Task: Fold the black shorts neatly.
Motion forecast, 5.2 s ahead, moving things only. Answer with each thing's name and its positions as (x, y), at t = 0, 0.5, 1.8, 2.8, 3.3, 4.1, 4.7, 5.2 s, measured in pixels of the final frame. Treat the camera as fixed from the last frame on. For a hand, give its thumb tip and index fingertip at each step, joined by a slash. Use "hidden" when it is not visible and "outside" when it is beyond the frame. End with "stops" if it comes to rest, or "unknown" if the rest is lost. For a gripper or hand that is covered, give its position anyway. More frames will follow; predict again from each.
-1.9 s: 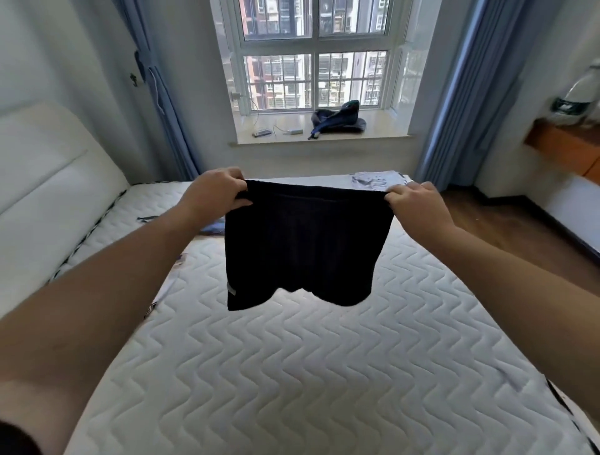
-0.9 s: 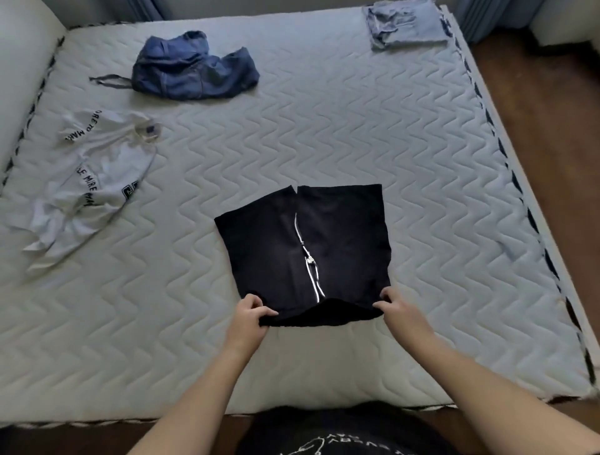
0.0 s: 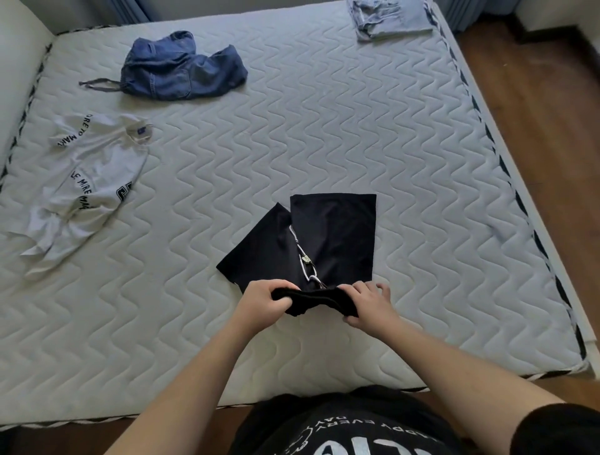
black shorts: (305, 251) (312, 255) (325, 277) (316, 286) (324, 292) (330, 280) (317, 262) (306, 262)
left hand: (283, 302)/(304, 296) (272, 272)/(279, 259) (298, 286)/(302, 253) (330, 323)/(334, 276) (312, 271)/(317, 247) (319, 255)/(324, 244) (297, 243)/(299, 232) (294, 240)/(296, 230)
right hand: (345, 317)/(337, 287) (342, 306)/(331, 304) (356, 237)/(364, 228) (337, 263)/(334, 248) (328, 261)/(324, 245) (334, 247)/(335, 236) (359, 250)/(353, 228) (346, 256)/(340, 236)

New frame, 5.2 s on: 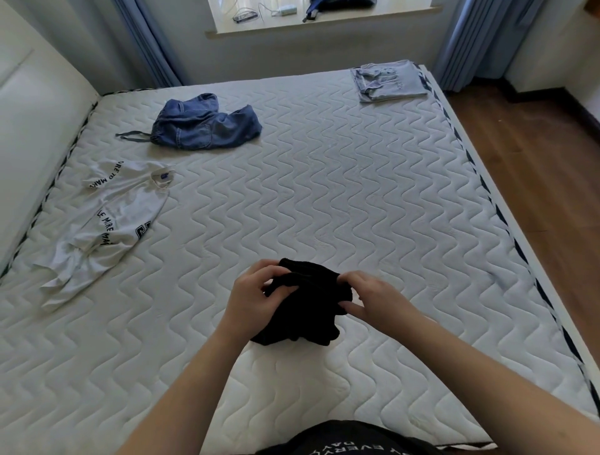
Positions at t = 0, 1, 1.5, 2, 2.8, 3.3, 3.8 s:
black shorts: (302, 305) (301, 288) (317, 244) (316, 250) (300, 263) (322, 275) (318, 288)
left hand: (291, 284)/(292, 274) (277, 253)/(274, 246) (254, 232)/(271, 199) (308, 199)/(310, 181) (294, 214)/(296, 189) (250, 259)/(256, 233) (242, 258)/(246, 235)
right hand: (339, 300)/(335, 280) (334, 273)/(347, 253) (321, 201)/(319, 175) (334, 193)/(326, 162) (372, 271)/(361, 280) (420, 255)/(427, 252) (418, 257)/(409, 251)

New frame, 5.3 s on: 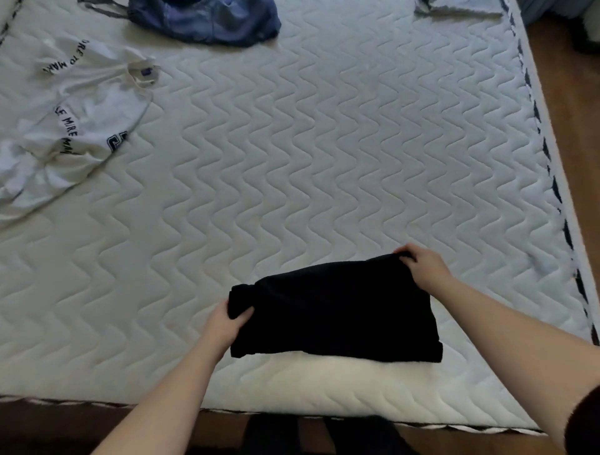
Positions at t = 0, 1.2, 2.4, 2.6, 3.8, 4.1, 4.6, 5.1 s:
black shorts: (336, 311) (290, 275) (300, 275) (310, 283) (319, 286) (316, 279) (318, 276) (310, 273)
left hand: (255, 307)/(250, 297) (219, 274)/(204, 252) (356, 262)/(368, 240) (364, 248)/(364, 243) (371, 253)/(370, 247) (367, 229)/(370, 235) (372, 217)/(368, 215) (364, 237)/(367, 227)
right hand: (401, 261)/(393, 257) (326, 220)/(333, 212) (372, 288)/(377, 291) (374, 301)/(378, 297) (374, 300)/(379, 294) (375, 309)/(379, 304) (377, 311)/(380, 311) (377, 301)/(379, 304)

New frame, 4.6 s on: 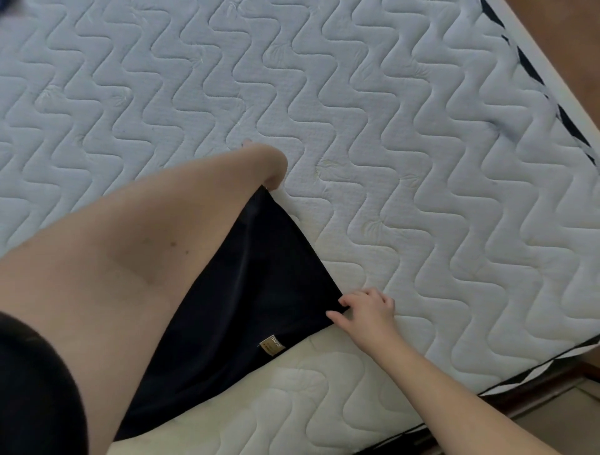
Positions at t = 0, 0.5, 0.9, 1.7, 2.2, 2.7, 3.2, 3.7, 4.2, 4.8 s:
black shorts: (225, 305) (210, 309) (211, 321) (202, 313) (206, 301) (219, 303) stops
left hand: (262, 183)/(260, 180) (265, 216)/(266, 199) (242, 230)/(249, 212) (231, 244)/(234, 233) (234, 215)/(234, 206) (255, 184)/(244, 175) (252, 182)/(253, 181) (244, 212)/(231, 198) (210, 214)/(197, 208) (196, 229)/(185, 221)
right hand: (327, 306)/(335, 299) (319, 294)/(328, 292) (311, 235)/(303, 231) (268, 206)/(270, 205) (252, 177)/(256, 167) (297, 212)/(297, 216) (310, 288)/(313, 273) (325, 304)/(336, 276) (300, 225)/(317, 210) (250, 201)/(250, 190)

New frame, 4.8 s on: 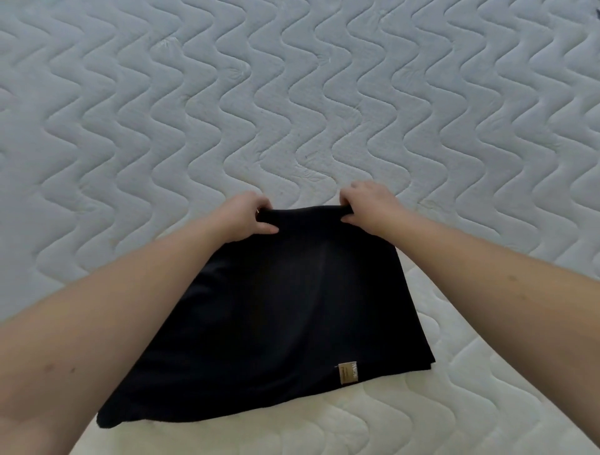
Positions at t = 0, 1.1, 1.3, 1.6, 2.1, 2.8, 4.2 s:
black shorts: (277, 314) (279, 342) (284, 339) (281, 339) (280, 338) (266, 342) (169, 374)
left hand: (279, 228)/(270, 216) (257, 333)/(269, 326) (268, 330)/(280, 308) (270, 325)/(285, 313) (297, 330)/(287, 319) (290, 320)/(276, 283) (110, 387)/(112, 368)
right hand: (340, 216)/(344, 206) (385, 302)/(374, 289) (390, 268)/(403, 264) (391, 271)/(400, 273) (392, 271)/(409, 268) (366, 291)/(367, 275) (112, 342)/(117, 332)

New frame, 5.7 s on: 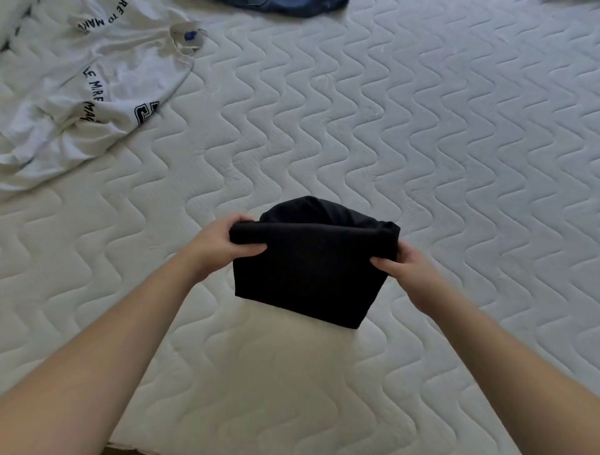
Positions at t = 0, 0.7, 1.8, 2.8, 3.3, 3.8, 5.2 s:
black shorts: (314, 265) (356, 285) (355, 287) (355, 290) (354, 289) (384, 299) hidden
left hand: (265, 250)/(261, 231) (286, 322)/(307, 297) (308, 336)/(317, 299) (315, 260)/(312, 246) (322, 271)/(302, 271) (347, 275)/(331, 261) unknown
right hand: (370, 261)/(370, 241) (422, 333)/(409, 316) (366, 333)/(365, 330) (390, 248)/(396, 255) (397, 266)/(403, 270) (439, 283)/(444, 270) unknown

